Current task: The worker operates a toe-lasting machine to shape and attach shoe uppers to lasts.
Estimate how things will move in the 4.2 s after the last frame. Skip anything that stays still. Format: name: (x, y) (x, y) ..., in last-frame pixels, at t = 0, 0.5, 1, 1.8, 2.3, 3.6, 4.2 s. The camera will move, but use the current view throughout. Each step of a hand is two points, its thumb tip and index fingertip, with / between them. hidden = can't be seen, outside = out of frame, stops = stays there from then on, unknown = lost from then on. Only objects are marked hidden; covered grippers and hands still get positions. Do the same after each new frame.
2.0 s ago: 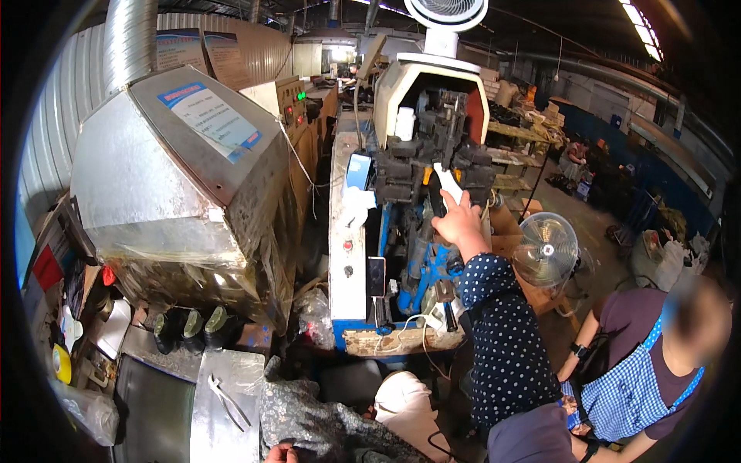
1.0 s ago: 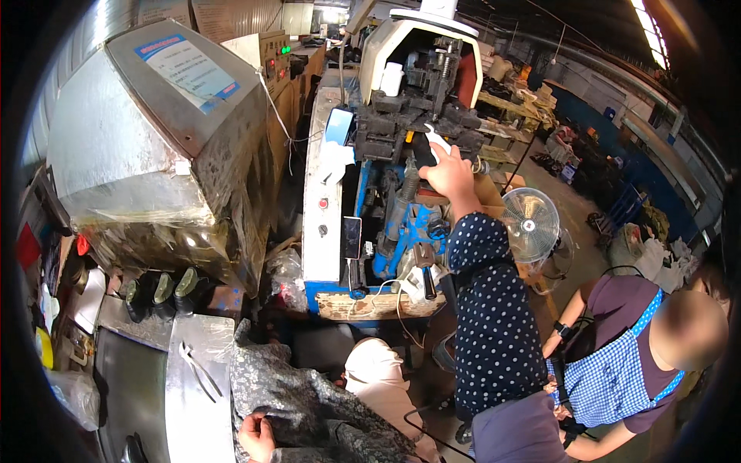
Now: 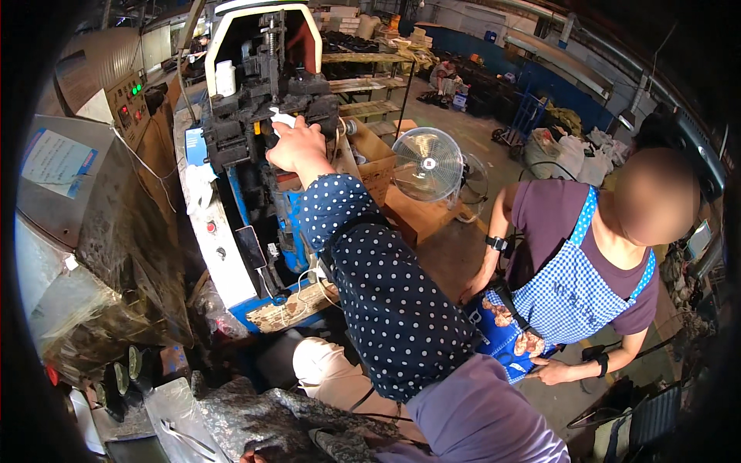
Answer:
black leather shoe on a last with white insole: (281, 127) (285, 145) (297, 162) (291, 166) (291, 166) (284, 168) (289, 164)
left hand: (256, 452)/(247, 450) (263, 454)/(255, 452) (265, 452)/(259, 449) (320, 447)/(317, 438) (321, 447)/(317, 437) (330, 442)/(323, 436) (327, 444)/(320, 436)
right hand: (275, 153)/(280, 123) (282, 195)/(285, 155) (294, 201)/(309, 162) (285, 204)/(300, 166) (286, 206)/(302, 167) (283, 207)/(305, 170) (284, 201)/(301, 163)

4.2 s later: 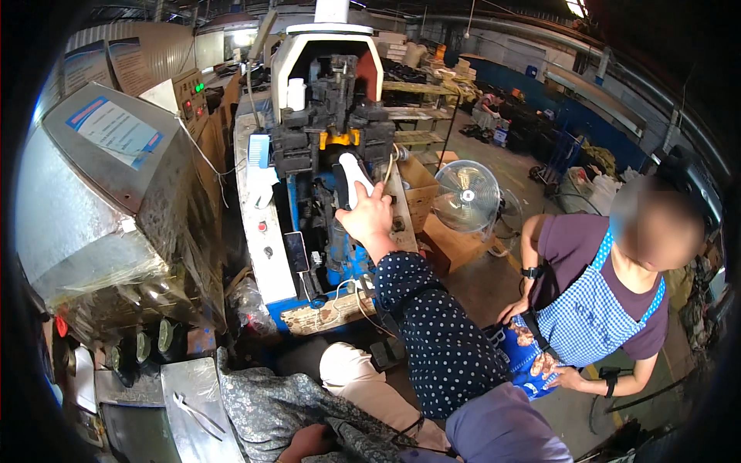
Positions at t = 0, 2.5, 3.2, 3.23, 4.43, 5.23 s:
black leather shoe on a last with white insole: (352, 181) (358, 182) (338, 174) (349, 179) (245, 420) (103, 358)
left hand: (339, 444)/(333, 436) (347, 436)/(341, 430) (329, 439)/(329, 421) (332, 440)/(332, 422) (207, 429)/(253, 424) (119, 370)/(110, 365)
right hand: (344, 212)/(362, 182) (347, 216)/(369, 187) (328, 208)/(345, 176) (336, 211)/(353, 179) (319, 400)/(297, 417) (368, 379)/(362, 373)

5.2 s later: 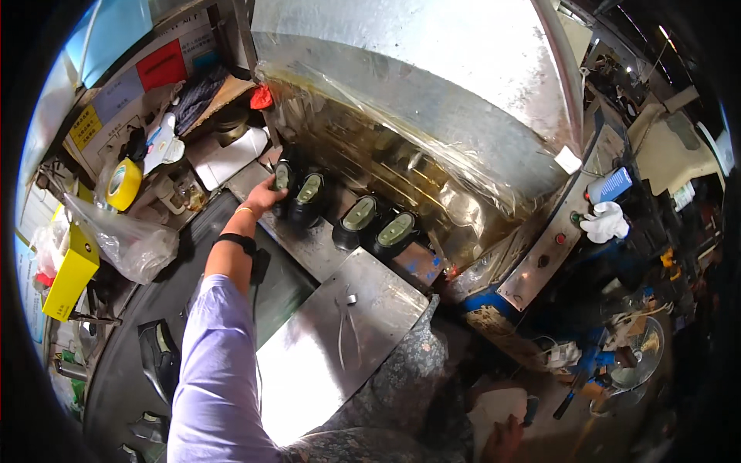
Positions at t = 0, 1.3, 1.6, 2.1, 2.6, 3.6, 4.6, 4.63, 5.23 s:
black leather shoe on a last with white insole: (284, 177) (309, 170) stops
black leather shoe on a last with white insole: (216, 277) (216, 277) (225, 267) (242, 249) (252, 263) (281, 297) (357, 358) (359, 357) (393, 385)
left hand: (283, 192)/(275, 176) (403, 247)/(408, 211) (330, 212)/(328, 192) (252, 301)/(234, 265) (255, 276)/(240, 253) (289, 423)/(290, 375) (410, 378)/(413, 357) (412, 377)/(415, 355) (417, 398)/(415, 368)
right hand: (498, 431)/(499, 422) (482, 441)/(484, 433) (468, 427)/(471, 418) (485, 419)/(485, 413) (474, 432)/(477, 428) (448, 426)/(475, 387) (408, 401)/(441, 374) (412, 396)/(441, 372) (435, 390)/(435, 383)

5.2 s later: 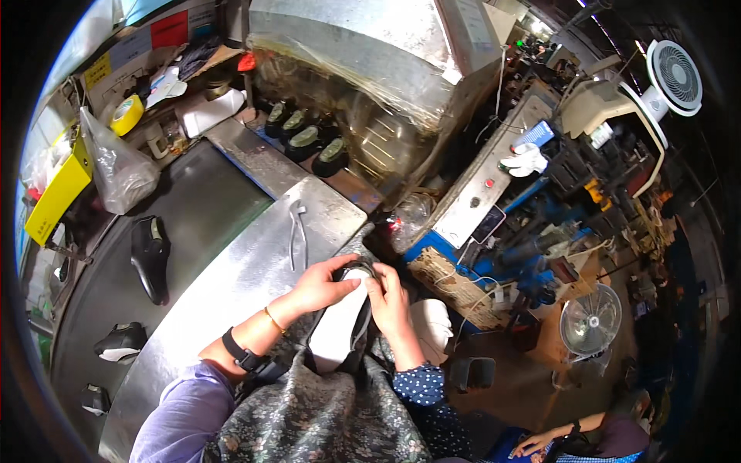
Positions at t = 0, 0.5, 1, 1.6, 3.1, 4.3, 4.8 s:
black leather shoe on a last with white insole: (343, 318) (339, 321) (345, 310) (350, 333) (453, 299) (595, 228) (590, 202)
black leather shoe on a last with white insole: (150, 258) (150, 258) (150, 258) (150, 258) (150, 258) (150, 258) (175, 225)
left hand: (358, 283)/(357, 258) (358, 297)/(351, 260) (356, 278)/(358, 253) (356, 297)/(354, 274) (376, 325)/(384, 308) (331, 315)/(335, 310) (182, 251)/(176, 252)
right hand: (375, 274)/(375, 272) (357, 278)/(357, 262) (368, 312)/(363, 310) (358, 319)/(360, 309) (435, 340)/(455, 297) (570, 250)/(585, 227) (579, 219)/(591, 210)

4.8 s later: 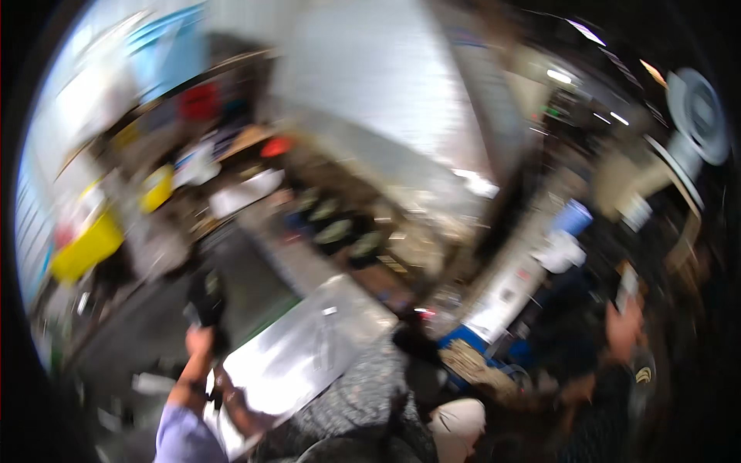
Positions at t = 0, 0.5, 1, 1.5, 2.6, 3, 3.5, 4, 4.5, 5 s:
black leather shoe on a last with white insole: (626, 292) (637, 308) (637, 308) (637, 308) (637, 308) (637, 308) (637, 308) (621, 323) (536, 361) (358, 388)
black leather shoe on a last with white insole: (207, 303) (360, 382) (375, 458) (393, 453) (360, 433) (353, 421) (362, 415) (298, 368) (286, 376) (286, 376)
left hand: (213, 326)/(208, 325) (305, 388)/(321, 385) (390, 434)/(382, 389) (393, 406)/(398, 377) (364, 373)/(382, 367) (368, 383)/(358, 371) (340, 419)/(342, 397) (295, 409)/(282, 370) (392, 397)/(407, 386) (346, 348)/(371, 360)
right hand: (615, 307)/(628, 295) (429, 388)/(459, 339) (406, 406)/(413, 392) (400, 423)/(399, 423) (388, 419)/(390, 405) (376, 411)/(388, 400) (378, 401)/(376, 388) (601, 337)/(617, 321) (498, 416)/(542, 387) (380, 425)/(375, 408)

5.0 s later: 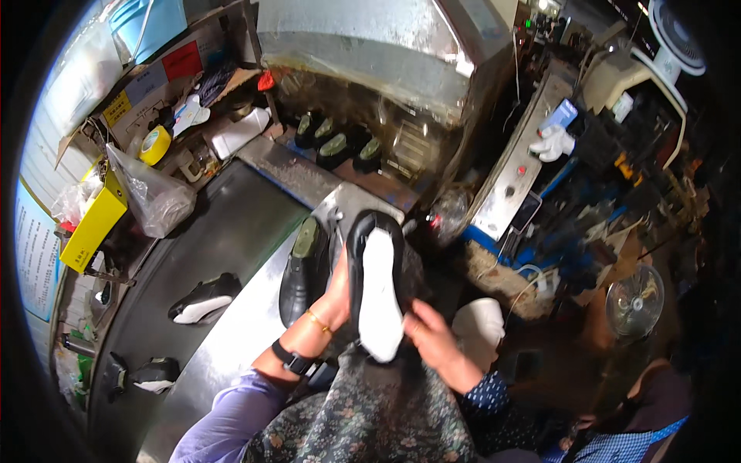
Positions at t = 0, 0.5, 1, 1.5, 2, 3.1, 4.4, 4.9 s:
black leather shoe on a last with white insole: (376, 286) (380, 331) (395, 170) (395, 170) (395, 170) (395, 170) hidden hidden
black leather shoe on a last with white insole: (303, 272) (296, 247) (302, 272) (360, 268) (612, 215) (634, 208) (641, 183) (641, 183)
left hand: (358, 239)/(384, 247) (334, 288)/(318, 263) (315, 287)/(286, 258) (336, 275)/(344, 262) (372, 331)/(375, 321) (372, 311)/(373, 316) (376, 311)/(379, 309) (281, 280)/(283, 270)
right hand: (404, 320)/(396, 305) (423, 330)/(411, 308) (362, 250)/(381, 218) (393, 317)/(411, 272) (582, 269)/(609, 234) (600, 232)/(617, 211) unknown

